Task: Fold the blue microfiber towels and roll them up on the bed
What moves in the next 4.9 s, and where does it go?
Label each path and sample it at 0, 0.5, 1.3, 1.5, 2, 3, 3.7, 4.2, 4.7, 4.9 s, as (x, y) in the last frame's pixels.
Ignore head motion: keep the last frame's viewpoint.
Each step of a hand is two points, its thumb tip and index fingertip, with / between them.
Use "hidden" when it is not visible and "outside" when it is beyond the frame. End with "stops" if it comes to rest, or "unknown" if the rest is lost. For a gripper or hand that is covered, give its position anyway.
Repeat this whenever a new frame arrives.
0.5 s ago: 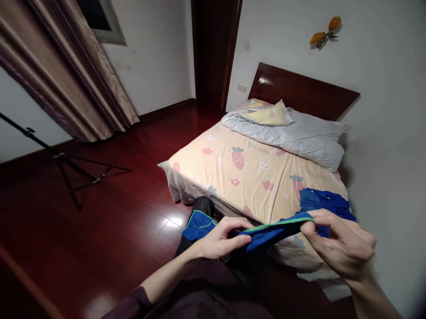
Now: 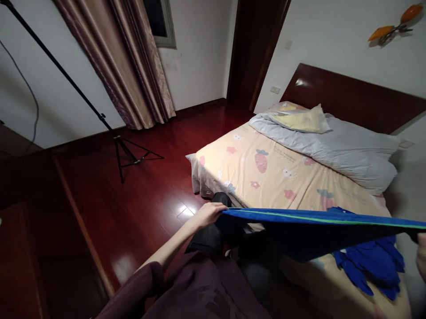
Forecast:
blue microfiber towel with green trim: (313, 232) (266, 214) (278, 167) (285, 160) (259, 180) (256, 183) (254, 187) (252, 187) (256, 182) (258, 181)
left hand: (221, 212)/(229, 212) (199, 170)/(205, 171) (236, 127)/(239, 128) (232, 129)/(239, 128) (221, 171)/(225, 173) (217, 174)/(218, 178) (235, 156)/(235, 154) (242, 151)/(241, 151) (243, 147)/(243, 148) (243, 148)/(243, 148)

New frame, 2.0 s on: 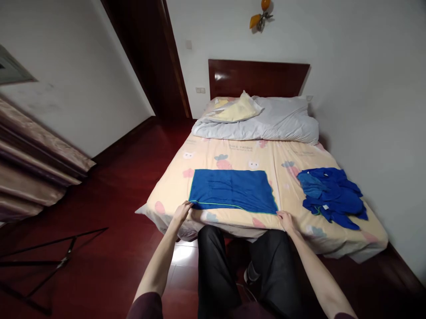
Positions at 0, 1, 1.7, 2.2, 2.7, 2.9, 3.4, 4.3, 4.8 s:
left hand: (187, 208)/(194, 206) (185, 214)/(189, 216) (195, 177)/(194, 175) (200, 167)/(198, 167) (199, 162)/(199, 164) (199, 163)/(199, 163) (195, 164)/(197, 162) (209, 185)/(206, 180) (205, 191)/(204, 186)
right hand: (280, 214)/(275, 214) (284, 224)/(279, 225) (266, 182)/(265, 178) (265, 173)/(265, 174) (266, 169)/(265, 169) stops

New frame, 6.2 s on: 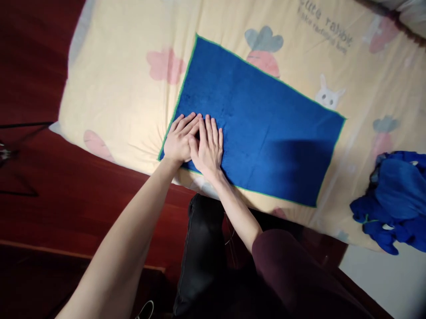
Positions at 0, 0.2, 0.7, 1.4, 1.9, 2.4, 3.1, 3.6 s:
right hand: (190, 137)/(199, 118) (203, 143)/(211, 125) (240, 155)/(252, 139) (307, 178)/(317, 169) (238, 123)/(248, 106) (204, 112)/(200, 96) (316, 121)/(321, 115) (313, 188)/(321, 176)

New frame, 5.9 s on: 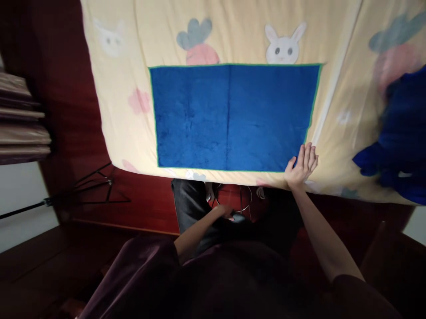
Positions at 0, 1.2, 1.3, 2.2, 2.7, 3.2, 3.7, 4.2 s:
blue microfiber towel with green trim: (230, 117) (229, 127) (230, 133) (227, 140) stops
left hand: (233, 222)/(232, 218) (160, 172)/(167, 169) (159, 175)/(167, 172) (193, 157)/(188, 143) (194, 157)/(188, 143) (194, 157)/(188, 142) (222, 192)/(226, 185) (223, 182)/(227, 183)

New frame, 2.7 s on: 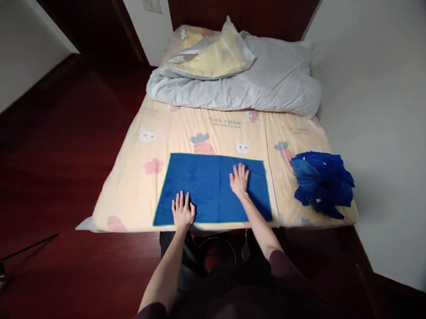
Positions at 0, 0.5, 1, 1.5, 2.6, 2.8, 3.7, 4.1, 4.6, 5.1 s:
blue microfiber towel with green trim: (218, 188) (218, 188) (218, 188) (218, 189) (220, 197) (237, 226) (281, 309) (240, 240) (230, 177) (225, 197)
left hand: (192, 204)/(189, 193) (192, 204)/(189, 192) (218, 231)/(220, 227) (220, 220)/(221, 224) (109, 207)/(110, 195) (78, 200)/(81, 173) (119, 269)/(119, 219) (169, 185)/(163, 176) (173, 186)/(169, 176) (188, 212)/(182, 208)
right hand: (231, 176)/(234, 167) (258, 166)/(260, 161) (224, 158)/(222, 155) (222, 155)/(221, 154) (295, 149)/(291, 135) (341, 172)/(332, 155) (381, 259)/(369, 228) (309, 199)/(307, 186) (279, 194)/(278, 190) (257, 213)/(260, 209)

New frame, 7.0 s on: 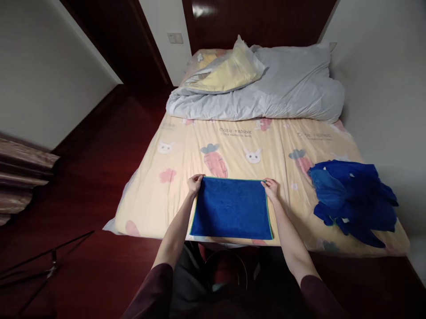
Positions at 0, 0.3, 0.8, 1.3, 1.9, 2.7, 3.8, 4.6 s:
left hand: (203, 175)/(204, 175) (207, 178)/(208, 177) (206, 176)/(205, 175) (220, 184)/(220, 175) (202, 203)/(201, 195) (192, 230)/(190, 222) (199, 200)/(199, 195) (210, 190)/(209, 179)
right hand: (260, 180)/(264, 180) (260, 180)/(261, 179) (260, 182)/(261, 182) (245, 187)/(245, 178) (259, 195)/(260, 190) (268, 231)/(272, 229) (262, 192)/(261, 191) (250, 189)/(249, 182)

